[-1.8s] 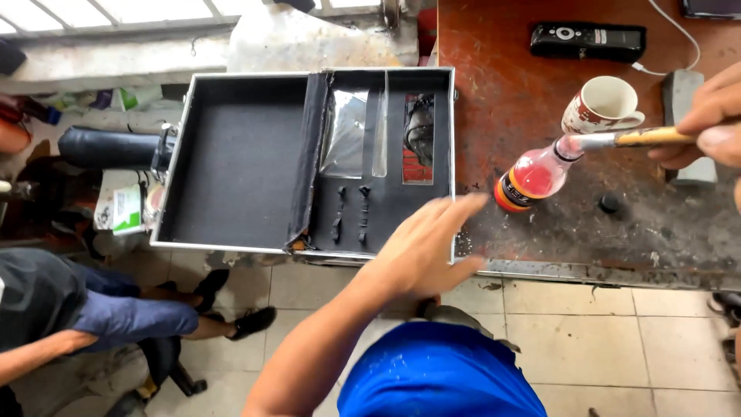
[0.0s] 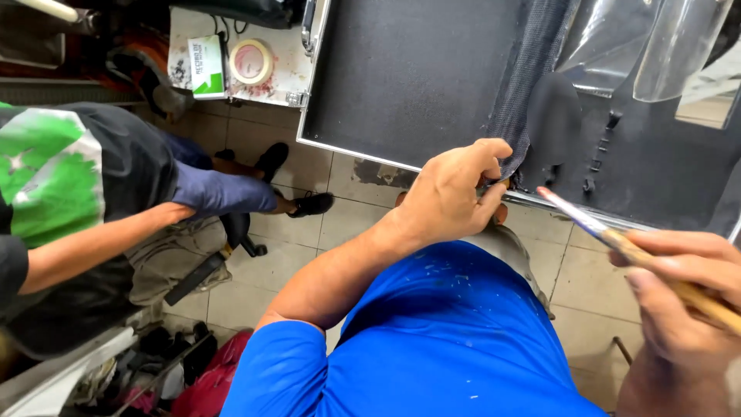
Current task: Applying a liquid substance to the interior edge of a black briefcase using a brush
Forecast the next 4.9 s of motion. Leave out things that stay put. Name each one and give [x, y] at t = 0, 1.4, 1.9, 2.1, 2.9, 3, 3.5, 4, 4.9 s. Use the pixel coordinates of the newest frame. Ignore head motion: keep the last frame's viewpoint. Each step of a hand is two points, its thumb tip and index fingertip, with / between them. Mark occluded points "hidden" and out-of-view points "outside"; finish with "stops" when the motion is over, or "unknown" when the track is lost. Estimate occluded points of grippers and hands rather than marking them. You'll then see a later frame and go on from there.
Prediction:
wooden-handled paintbrush: [666, 272] [631, 267] [647, 243] [644, 221] [644, 208] [649, 216] [657, 224] [644, 230] [630, 240]
black fabric lining strip: [523, 70] [538, 66] [523, 68] [523, 69] [534, 63] [534, 63] [538, 66] [535, 62] [557, 71]
left hand: [496, 179]/[503, 155] [481, 175]/[497, 143] [478, 177]/[490, 153] [480, 178]/[491, 154] stops
right hand: [641, 275]/[667, 262] [586, 227]/[599, 236] [606, 214]/[619, 222] [603, 192]/[611, 196] [589, 196]/[602, 200] [594, 205]/[608, 207] [604, 212]/[603, 218] [589, 205]/[592, 214] [590, 203]/[603, 213]

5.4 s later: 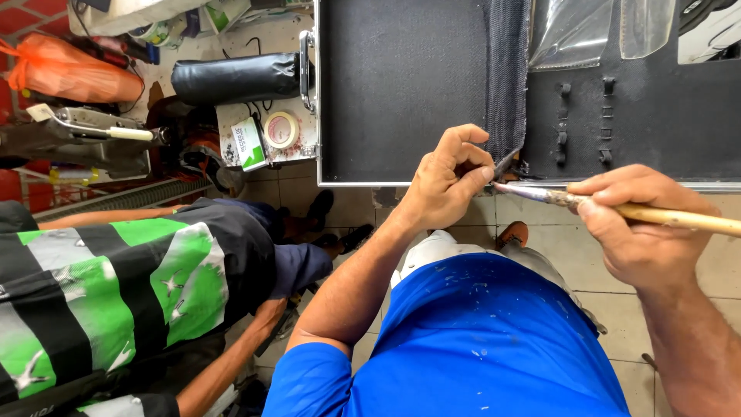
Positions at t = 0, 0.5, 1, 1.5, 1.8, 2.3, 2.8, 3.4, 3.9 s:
wooden-handled paintbrush: [637, 212] [639, 226] [618, 158] [594, 143] [590, 289] [584, 301] [594, 307] [574, 300] [569, 301]
black fabric lining strip: [507, 64] [501, 71] [494, 76] [487, 75] [481, 74] [486, 73] [490, 73] [483, 70] [488, 75]
left hand: [487, 170]/[484, 140] [486, 173]/[481, 137] [478, 172]/[469, 141] [479, 171]/[467, 142] [479, 171]/[466, 142] stops
right hand: [584, 194]/[601, 199] [572, 211]/[587, 216] [553, 166]/[560, 171] [523, 166]/[530, 168] [527, 240]/[528, 241] [523, 236]/[529, 244] [567, 271]/[571, 284] [535, 234]/[541, 244] [541, 230]/[544, 237]

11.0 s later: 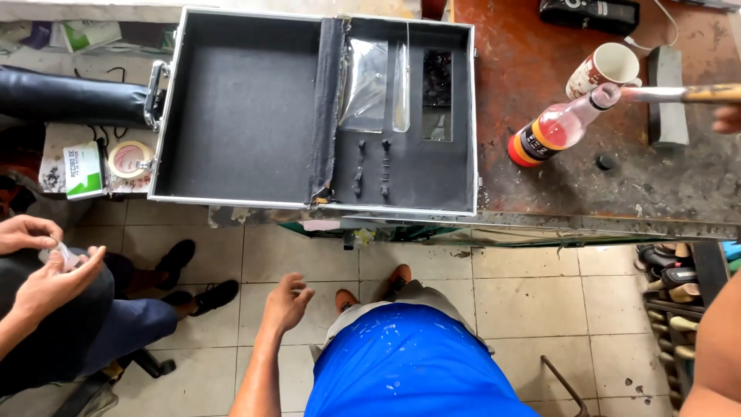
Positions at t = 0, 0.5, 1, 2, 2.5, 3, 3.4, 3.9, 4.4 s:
wooden-handled paintbrush: hidden hidden [661, 74] hidden hidden [478, 174] [445, 166] [435, 165] [416, 173]
left hand: [311, 290]/[302, 278] [422, 277]/[422, 253] [579, 158]/[568, 105] [576, 160]/[553, 89] [461, 186]/[462, 152] [327, 182]/[321, 169] [321, 184]/[323, 158] [317, 184]/[310, 164] [317, 187]/[301, 172]

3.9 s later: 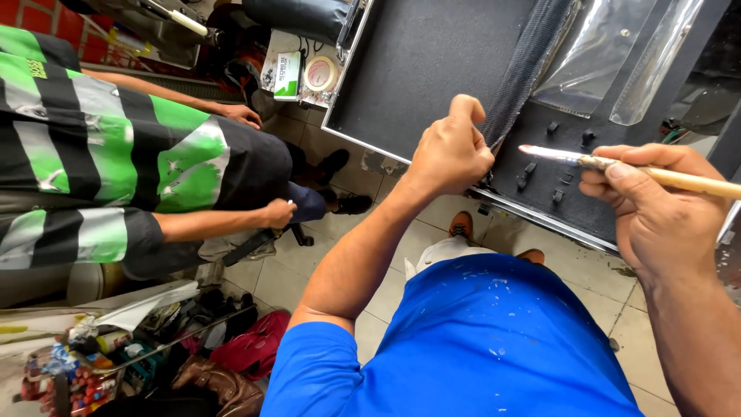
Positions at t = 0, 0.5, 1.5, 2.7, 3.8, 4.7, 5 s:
wooden-handled paintbrush: [654, 175] [615, 174] [637, 149] [585, 187] [574, 197] [578, 196] [580, 198]
black fabric lining strip: [530, 58] [524, 67] [542, 43] [513, 80] [506, 77] [507, 84] [508, 83]
left hand: [476, 149]/[477, 123] [474, 153]/[463, 130] [475, 153]/[461, 135] [458, 176]/[447, 141] [452, 173]/[441, 143] [452, 172]/[437, 147] [452, 172]/[437, 148]
right hand: [607, 164]/[621, 160] [553, 166]/[564, 166] [573, 133]/[584, 136] [543, 174]/[560, 177] [525, 187]/[531, 190] stops

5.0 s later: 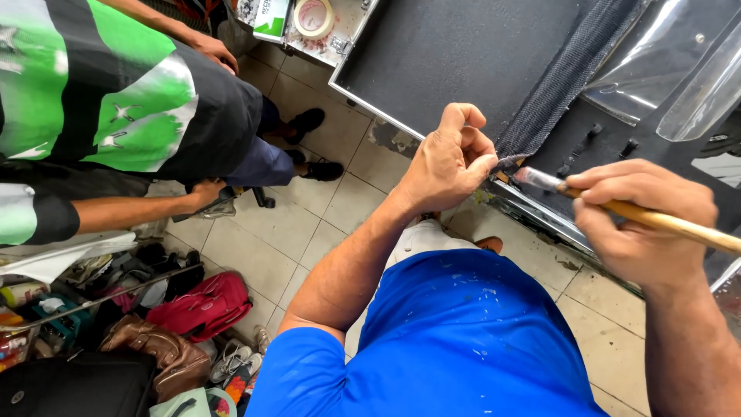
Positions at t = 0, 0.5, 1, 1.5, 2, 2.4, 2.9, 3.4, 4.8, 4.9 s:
wooden-handled paintbrush: [643, 215] [636, 214] [645, 189] [638, 155] [634, 163] [637, 196] [629, 154] [627, 246] [571, 259] [595, 239]
black fabric lining strip: [572, 67] [564, 68] [557, 69] [555, 71] [564, 72] [560, 76] [554, 74] [554, 71] [555, 62] [555, 63]
left hand: [489, 160]/[477, 129] [489, 161]/[477, 130] [489, 159]/[477, 128] [490, 160]/[479, 130] [489, 159]/[479, 129] [490, 160]/[480, 129] [489, 159]/[477, 129] [485, 156]/[475, 128] [494, 130]/[485, 118] [497, 131]/[484, 121]
right hand: [579, 191]/[582, 202] [583, 184]/[598, 191] [605, 162]/[629, 171] [597, 145]/[621, 142] [589, 150]/[613, 151] [566, 190]/[590, 184] [566, 150]/[597, 150] [576, 200]/[614, 221] [513, 215]/[544, 224] [561, 199]/[592, 214]

